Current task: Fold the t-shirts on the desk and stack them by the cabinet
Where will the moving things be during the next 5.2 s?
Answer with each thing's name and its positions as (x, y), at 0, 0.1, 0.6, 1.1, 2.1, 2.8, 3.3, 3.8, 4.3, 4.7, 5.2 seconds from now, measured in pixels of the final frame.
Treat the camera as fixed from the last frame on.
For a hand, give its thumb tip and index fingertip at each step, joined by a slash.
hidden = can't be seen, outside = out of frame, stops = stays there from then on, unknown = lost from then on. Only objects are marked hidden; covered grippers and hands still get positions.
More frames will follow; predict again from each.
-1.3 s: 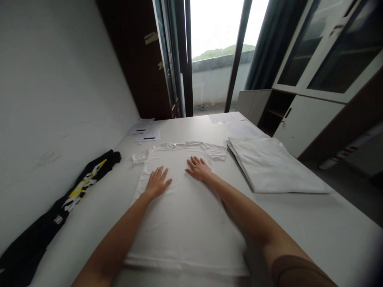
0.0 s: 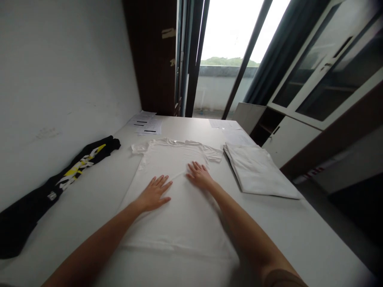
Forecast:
left hand: (170, 198)/(173, 182) (169, 197)/(172, 182) (165, 194)/(165, 178) (161, 188)/(160, 175) (163, 189)/(161, 176) (166, 194)/(168, 181) (163, 210)/(165, 191) (153, 215)/(153, 194) (148, 223)/(149, 200) (146, 230)/(148, 206) (142, 226)/(144, 203)
right hand: (185, 176)/(187, 165) (178, 185)/(178, 172) (179, 198)/(179, 183) (180, 196)/(180, 181) (185, 192)/(186, 178) (182, 193)/(182, 179) (182, 204)/(186, 187) (188, 215)/(195, 195) (189, 227)/(197, 205) (177, 237)/(184, 209) (187, 236)/(192, 211)

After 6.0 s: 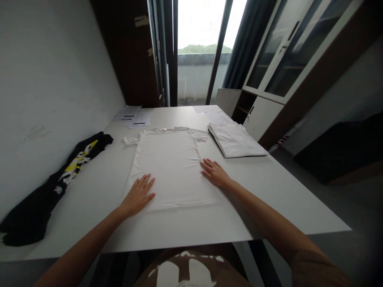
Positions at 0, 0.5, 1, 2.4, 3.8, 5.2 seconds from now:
white t-shirt: (168, 163) (168, 163) (171, 165) (169, 166) (160, 171) (158, 176)
left hand: (153, 193)/(155, 179) (208, 214)/(213, 195) (219, 202)/(220, 196) (210, 195)/(211, 191) (168, 197)/(171, 203) (126, 192)/(124, 189)
right hand: (203, 172)/(201, 163) (203, 142)/(206, 138) (203, 134)/(205, 134) (197, 123)/(196, 122) (152, 137)/(153, 134) (136, 147)/(135, 141)

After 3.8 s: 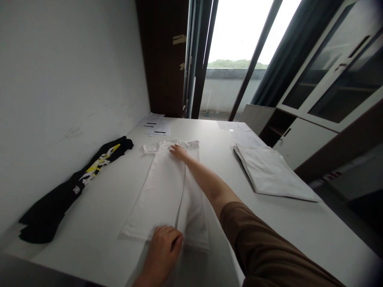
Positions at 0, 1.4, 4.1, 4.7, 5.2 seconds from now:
white t-shirt: (173, 190) (169, 193) (188, 189) stops
left hand: (180, 234)/(183, 243) (135, 211)/(133, 207) (189, 228)/(193, 228) (188, 236)/(192, 237) (196, 237)/(200, 227)
right hand: (171, 150)/(171, 146) (153, 158)/(153, 151) unknown

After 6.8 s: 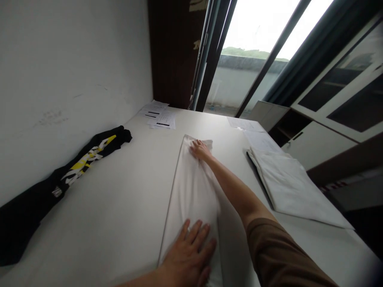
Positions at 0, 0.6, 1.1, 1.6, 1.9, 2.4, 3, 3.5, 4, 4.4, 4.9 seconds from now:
white t-shirt: (193, 195) (192, 196) (193, 203) (193, 203) (193, 203) (193, 203) (195, 206) (199, 233) (197, 216) (196, 196) (195, 191)
left hand: (212, 274)/(217, 243) outside/(227, 270) outside outside outside (166, 259)/(186, 256) (172, 266)/(188, 267) outside (186, 194)/(194, 197) (190, 163)/(195, 171) (185, 162)/(182, 166)
right hand: (191, 147)/(192, 142) (190, 163)/(190, 154) (186, 187)/(184, 174) (194, 207)/(189, 190) (198, 184)/(196, 172) (227, 219)/(219, 202) outside/(195, 284) outside (222, 195)/(210, 200) (215, 166)/(208, 172) (214, 167)/(213, 171)

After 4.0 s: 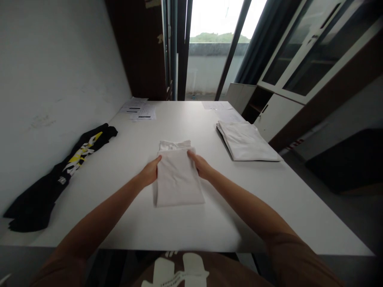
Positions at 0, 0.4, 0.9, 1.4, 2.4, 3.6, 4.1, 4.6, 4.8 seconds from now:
white t-shirt: (178, 174) (178, 164) (178, 162) stops
left hand: (163, 156)/(171, 158) (167, 138)/(172, 144) (165, 141)/(165, 144) (173, 145)/(173, 141) (183, 165)/(184, 154) (173, 157)/(175, 150) (177, 153)/(177, 146) (171, 147)/(169, 140) (168, 146)/(164, 140)
right hand: (187, 150)/(182, 157) (185, 136)/(182, 143) (188, 140)/(189, 143) (186, 141)/(185, 140) (184, 146)/(184, 140) (180, 171)/(181, 158) (181, 156)/(182, 147) (183, 150)/(187, 140) (186, 147)/(190, 139)

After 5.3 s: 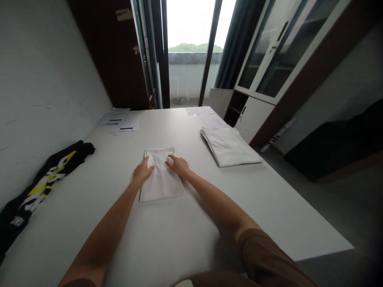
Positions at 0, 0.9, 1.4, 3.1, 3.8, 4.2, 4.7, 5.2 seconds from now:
white t-shirt: (160, 173) (164, 171) (164, 169) (227, 145) stops
left hand: (153, 166)/(148, 157) (154, 159)/(155, 154) (148, 158)/(150, 155) unknown
right hand: (167, 162)/(169, 156) (160, 163)/(162, 163) (164, 162)/(162, 163) (237, 142)/(239, 139) (223, 158)/(226, 155) (229, 157)/(227, 156) (213, 147)/(214, 141) (206, 138)/(207, 134)

